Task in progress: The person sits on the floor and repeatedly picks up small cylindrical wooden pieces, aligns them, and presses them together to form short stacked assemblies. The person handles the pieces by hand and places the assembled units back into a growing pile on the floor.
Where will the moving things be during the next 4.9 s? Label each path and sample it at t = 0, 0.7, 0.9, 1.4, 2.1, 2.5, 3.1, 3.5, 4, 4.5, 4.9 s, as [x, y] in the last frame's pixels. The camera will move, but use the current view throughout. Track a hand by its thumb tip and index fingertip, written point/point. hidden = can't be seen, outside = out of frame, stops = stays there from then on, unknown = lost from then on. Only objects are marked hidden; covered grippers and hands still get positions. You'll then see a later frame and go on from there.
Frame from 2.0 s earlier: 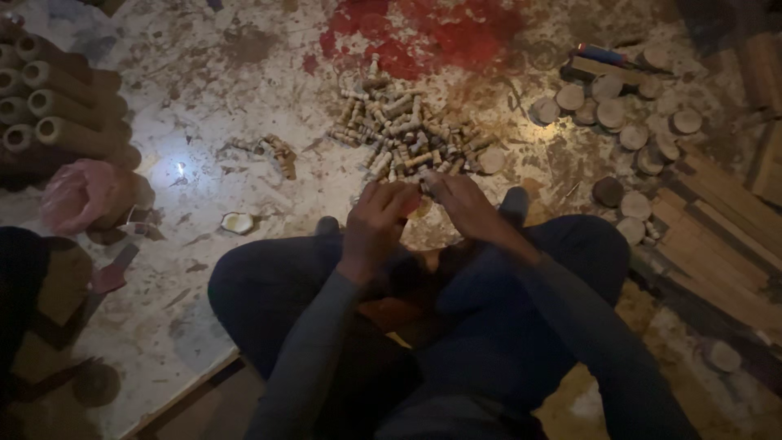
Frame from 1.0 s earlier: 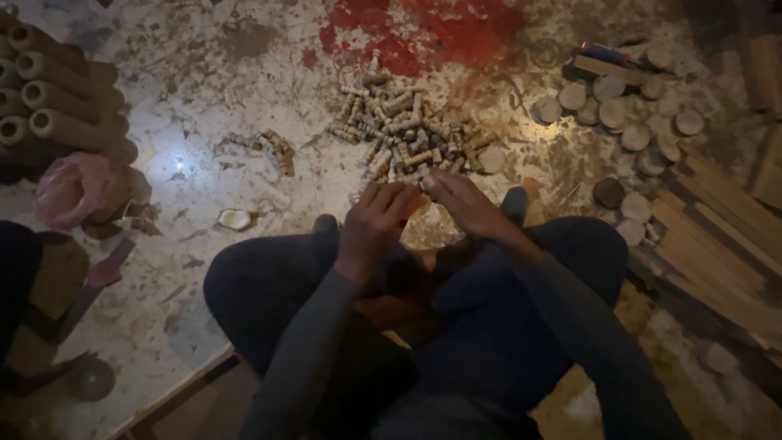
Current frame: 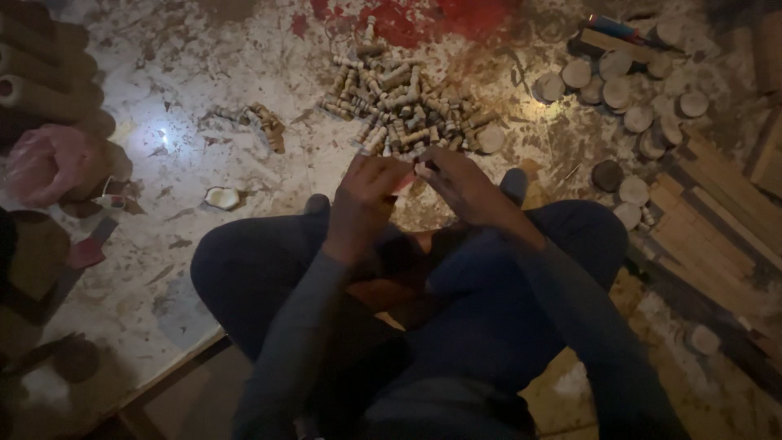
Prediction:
folded reddish sandpaper: [402, 185] [367, 177] [362, 168] [367, 179] [395, 178] [404, 177] [388, 177] [381, 172] [404, 173] [399, 169] [395, 172]
small turned wooden spindle: [424, 167] [412, 160] [404, 152] [406, 165] [413, 171] [421, 171] [411, 171] [408, 169] [423, 171] [418, 168] [415, 168]
left hand: [391, 187]/[405, 166] [395, 169]/[394, 156] [368, 154]/[371, 142] [383, 165]/[384, 149] [383, 183]/[397, 155] [396, 176]/[406, 150] [389, 180]/[390, 151] [401, 170]/[393, 151] [393, 182]/[403, 148] [401, 174]/[403, 156] [392, 176]/[399, 156]
right hand: [421, 172]/[420, 164] [422, 169]/[417, 152] [428, 156]/[423, 144] [413, 176]/[411, 161] [411, 177]/[410, 157] [416, 177]/[416, 157] [405, 178]/[410, 161] [410, 178]/[413, 164] [421, 177]/[417, 160] [418, 174]/[414, 158] [413, 176]/[413, 160]

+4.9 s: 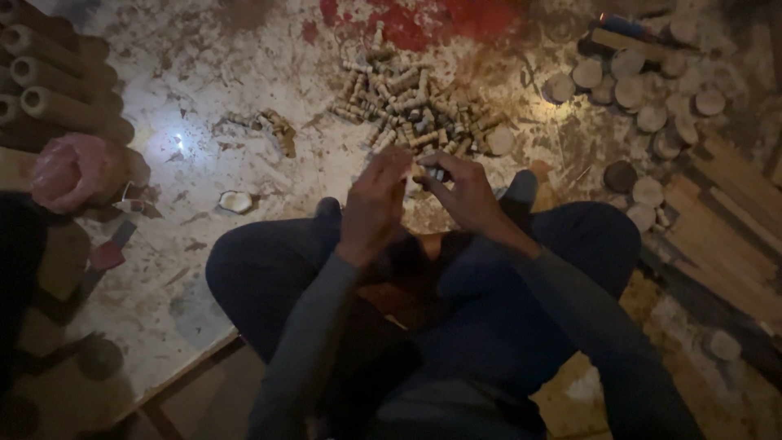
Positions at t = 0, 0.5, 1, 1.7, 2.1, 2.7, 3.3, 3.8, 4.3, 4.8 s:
folded reddish sandpaper: [404, 175] [378, 166] [393, 164] [388, 159] [384, 156] hidden hidden [397, 159] [382, 155] [388, 164]
small turned wooden spindle: [425, 171] [417, 158] [419, 164] [424, 160] [418, 149] [431, 160] [424, 160] [436, 159] [432, 158] [425, 165]
left hand: [402, 179]/[408, 159] [380, 161]/[387, 145] [385, 179]/[393, 146] [386, 175]/[399, 142] [381, 166]/[380, 132] [378, 165]/[394, 131] [392, 173]/[412, 151] [381, 169]/[399, 137] [379, 168]/[384, 140] [398, 169]/[402, 150]
right hand: [423, 178]/[422, 162] [423, 169]/[426, 152] [421, 169]/[423, 154] [424, 166]/[421, 159] [431, 160]/[417, 154] [438, 153]/[420, 163] [444, 164]/[429, 156] [455, 158]/[439, 161] [434, 165]/[432, 152] [421, 175]/[426, 157]

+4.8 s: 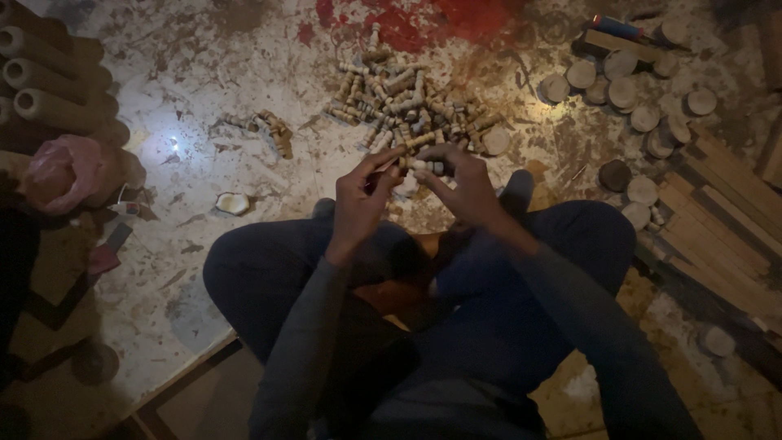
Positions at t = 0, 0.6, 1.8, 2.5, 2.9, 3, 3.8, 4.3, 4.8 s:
folded reddish sandpaper: [385, 165] [403, 180] [405, 184] [393, 180] [393, 184] [392, 184] [387, 175] stops
left hand: [395, 169]/[399, 150] [399, 184]/[412, 160] [398, 186]/[415, 163] [412, 185]/[408, 162] [412, 184]/[411, 156] [409, 182]/[410, 156] [402, 170]/[408, 161] [409, 170]/[402, 148] [400, 166]/[399, 153]
right hand: [417, 176]/[422, 157] [424, 178]/[416, 166] [429, 179]/[422, 177] [429, 177]/[431, 168] [429, 173]/[424, 180] [430, 174]/[424, 181] [426, 182]/[426, 173] [428, 178]/[425, 168] [425, 182]/[418, 172]

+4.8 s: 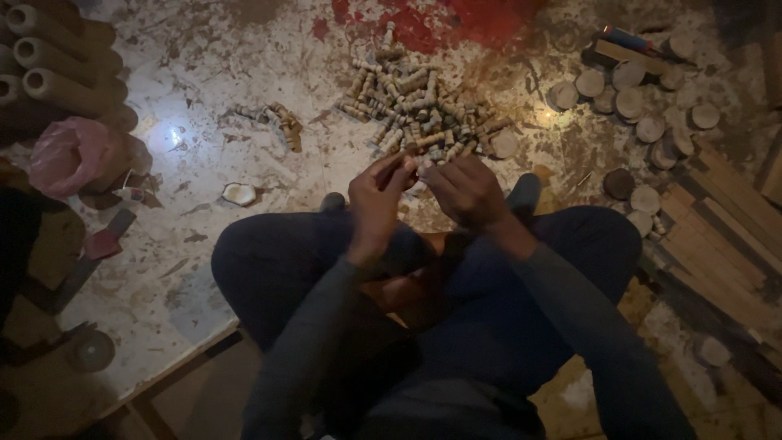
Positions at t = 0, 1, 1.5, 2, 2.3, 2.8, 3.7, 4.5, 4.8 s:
folded reddish sandpaper: [393, 170] [405, 177] [388, 177] [420, 183] [428, 184] [417, 169] [415, 178] stops
small turned wooden spindle: [423, 166] [441, 166] [441, 159] [467, 133] [388, 144] [272, 159] [205, 181] stops
left hand: [408, 164]/[407, 151] [411, 180]/[414, 153] [405, 169]/[396, 150] [415, 183]/[426, 168] [425, 189]/[435, 166] [412, 180]/[420, 150] [414, 186]/[422, 160] [420, 188]/[426, 161] [411, 185]/[423, 162]
right hand: [433, 181]/[426, 171] [438, 169]/[427, 174] [432, 172]/[435, 158] [461, 139]/[465, 126] [386, 181]/[389, 166] [281, 136]/[290, 120] [385, 116]/[384, 110] [407, 123]/[403, 106] [411, 114]/[407, 100]

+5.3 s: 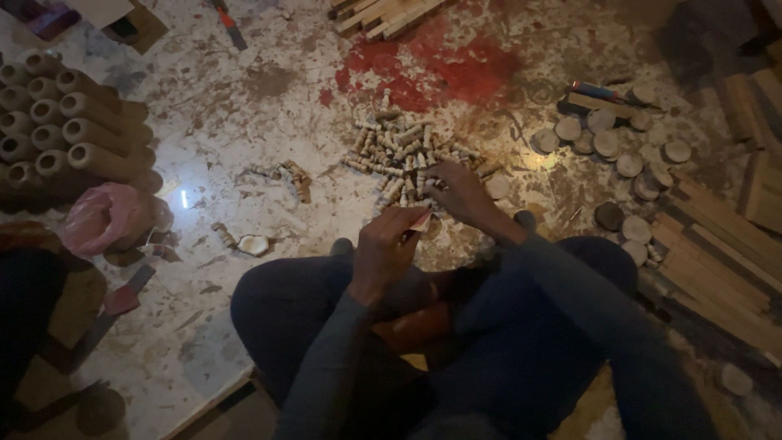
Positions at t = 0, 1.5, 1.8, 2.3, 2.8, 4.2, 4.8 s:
folded reddish sandpaper: [419, 222] [397, 207] [381, 203] [380, 203] [388, 205] [397, 207] [396, 205]
small turned wooden spindle: [433, 186] [408, 200] [404, 190] [404, 201] [403, 205] stops
left hand: [418, 231]/[423, 208] [393, 213]/[399, 193] [380, 204]/[383, 184] [384, 201]/[385, 179] [392, 208]/[395, 184] [401, 218]/[398, 192] [404, 213]/[400, 192]
right hand: [425, 189]/[425, 173] [406, 205]/[411, 192] [409, 202]/[401, 185] [409, 207]/[404, 194] [407, 214]/[399, 201] [414, 212]/[402, 197] [411, 219]/[405, 209]

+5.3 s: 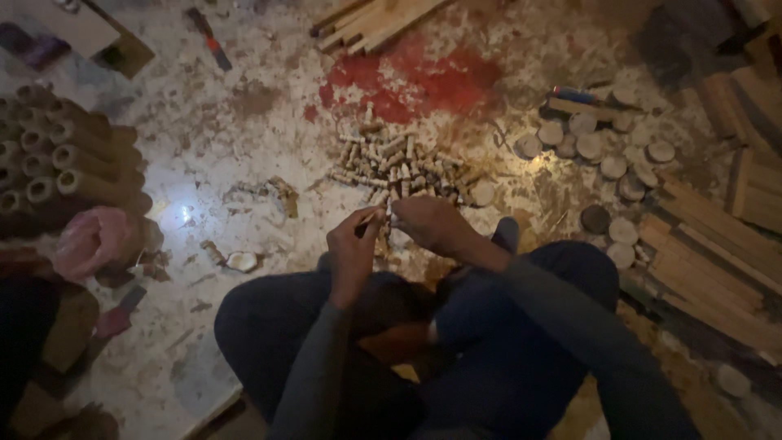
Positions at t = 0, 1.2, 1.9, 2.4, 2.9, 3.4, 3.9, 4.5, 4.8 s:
folded reddish sandpaper: [369, 221] [366, 223] [365, 219] [368, 217] [382, 225] [379, 215] [378, 221] [386, 226] [372, 220]
small turned wooden spindle: [391, 214] [390, 214] [391, 213] [392, 214] [403, 221] [394, 211] [397, 215] [404, 217] [401, 197]
left hand: [381, 215]/[376, 209] [380, 213]/[374, 205] [379, 217]/[375, 203] [381, 214]/[378, 203] [392, 224]/[391, 204] [382, 218]/[382, 196] [382, 219]/[379, 199] [379, 235]/[391, 208] [375, 221]/[378, 200]
right hand: [394, 227]/[395, 211] [393, 223]/[392, 204] [399, 228]/[405, 213] [396, 229]/[402, 211] [400, 218]/[406, 243] [397, 215]/[391, 221] [400, 214]/[392, 230] [402, 211]/[391, 228] [406, 204]/[403, 188]

